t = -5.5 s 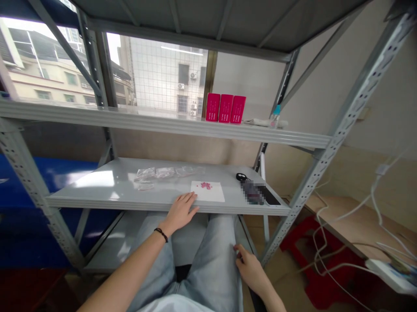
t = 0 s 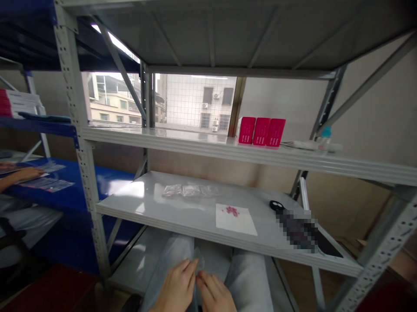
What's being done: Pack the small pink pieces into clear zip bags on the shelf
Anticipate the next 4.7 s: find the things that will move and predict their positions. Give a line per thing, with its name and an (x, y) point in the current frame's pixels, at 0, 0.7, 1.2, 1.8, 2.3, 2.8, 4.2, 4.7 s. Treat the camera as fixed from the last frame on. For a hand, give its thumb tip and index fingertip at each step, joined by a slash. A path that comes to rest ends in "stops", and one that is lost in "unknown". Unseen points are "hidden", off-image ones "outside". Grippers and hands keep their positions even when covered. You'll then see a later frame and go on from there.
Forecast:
clear zip bag: (197, 270) (196, 285) (199, 218) (210, 208) (211, 208) (213, 209) (210, 206) (210, 206)
left hand: (194, 272)/(203, 264) outside/(205, 268) (205, 221)/(206, 209) (217, 205)/(217, 200) (218, 207)/(217, 201) (220, 211)/(219, 202) (216, 204)/(216, 200) (216, 205)/(216, 200)
right hand: (207, 286)/(193, 275) (216, 307)/(197, 295) (242, 218)/(237, 214) (236, 211)/(234, 213) (235, 211)/(233, 213) (221, 201)/(220, 202) (227, 207)/(226, 208) (226, 206)/(225, 206)

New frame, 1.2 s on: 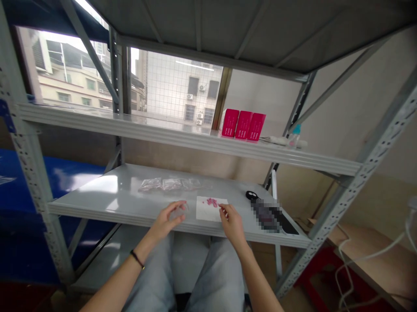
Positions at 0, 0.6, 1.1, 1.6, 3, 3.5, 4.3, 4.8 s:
clear zip bag: (179, 214) (191, 203) (192, 202) (194, 204) (190, 201) (191, 201) (187, 205) (188, 222)
left hand: (185, 216)/(186, 204) (198, 199)/(198, 195) (199, 202)/(199, 196) (201, 205)/(200, 197) (197, 199)/(197, 195) (197, 199)/(197, 195) (188, 192)/(194, 194) (189, 213)/(191, 218)
right hand: (222, 211)/(218, 207) (216, 204)/(214, 207) (216, 204)/(214, 206) (203, 195)/(201, 196) (208, 201)/(207, 202) (207, 200)/(206, 200) (203, 194)/(199, 188) (196, 217)/(194, 220)

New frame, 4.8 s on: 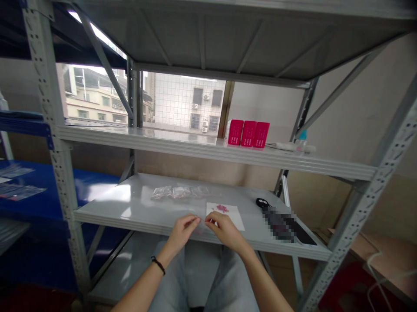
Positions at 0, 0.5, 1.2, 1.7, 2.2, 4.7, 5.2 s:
clear zip bag: (200, 230) (190, 297) (193, 296) (196, 296) (196, 299) (194, 219) (194, 219)
left hand: (200, 220)/(202, 225) (193, 278)/(195, 284) (194, 279)/(192, 294) (199, 286)/(195, 298) unknown
right hand: (207, 224)/(206, 227) (204, 286)/(205, 295) (206, 286)/(207, 292) (200, 290)/(203, 298) (196, 290)/(204, 299) unknown

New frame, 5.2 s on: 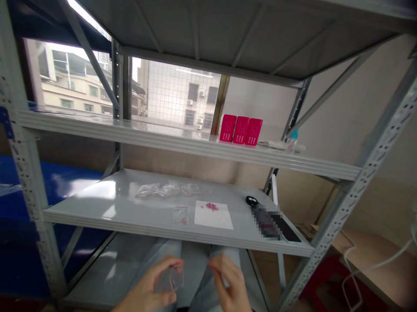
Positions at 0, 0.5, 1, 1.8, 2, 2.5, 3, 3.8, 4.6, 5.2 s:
clear zip bag: (171, 281) (179, 204) (179, 205) (180, 207) (179, 207) (180, 206) (179, 207) (179, 207) (182, 205) (181, 223)
left hand: (172, 295)/(179, 260) (184, 199)/(186, 193) (183, 201)/(186, 195) (184, 201)/(188, 197) (183, 201)/(187, 197) (183, 201)/(188, 197) (183, 201)/(187, 197) (183, 201)/(187, 197) (184, 201)/(187, 198) (182, 210)/(189, 214)
right hand: (213, 267)/(206, 263) (220, 206)/(215, 206) (218, 207)/(215, 209) (205, 196)/(200, 196) (209, 203)/(204, 204) (208, 205)/(205, 208) (208, 204)/(204, 205) (203, 205)/(200, 207) (190, 192)/(188, 193) (188, 214)/(185, 218)

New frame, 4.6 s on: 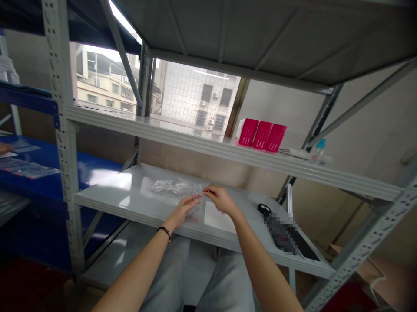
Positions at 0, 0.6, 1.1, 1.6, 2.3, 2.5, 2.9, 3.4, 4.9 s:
clear zip bag: (196, 205) (197, 223) (189, 305) (190, 298) (194, 300) (184, 211) (176, 209) hidden (179, 211)
left hand: (198, 201)/(202, 198) (198, 210)/(204, 214) (192, 282)/(190, 292) (192, 279)/(184, 292) (195, 275)/(186, 288) (182, 203)/(179, 211) (178, 201)/(176, 202) (194, 220)/(192, 214) (190, 294)/(196, 296)
right hand: (205, 192)/(202, 194) (203, 214)/(200, 218) (200, 289)/(199, 298) (197, 286)/(196, 293) (204, 277)/(211, 289) (228, 264)/(230, 276) (222, 267)/(224, 277) (223, 267)/(226, 278) unknown

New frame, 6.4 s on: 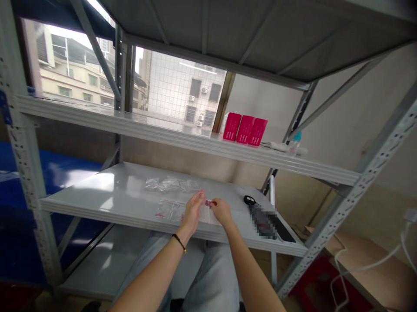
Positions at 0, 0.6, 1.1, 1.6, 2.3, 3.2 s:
clear zip bag: (200, 207) (203, 206) (203, 206) (203, 205) (203, 207) (205, 222)
left hand: (203, 196)/(205, 192) (207, 197)/(209, 198) (209, 198)/(210, 196) (208, 198)/(209, 196) (205, 197)/(208, 195) (204, 210)/(209, 215)
right hand: (213, 203)/(210, 205) (209, 202)/(209, 205) (216, 192)/(213, 193) (216, 196)/(213, 197) (214, 202)/(211, 205) (211, 214)/(208, 217)

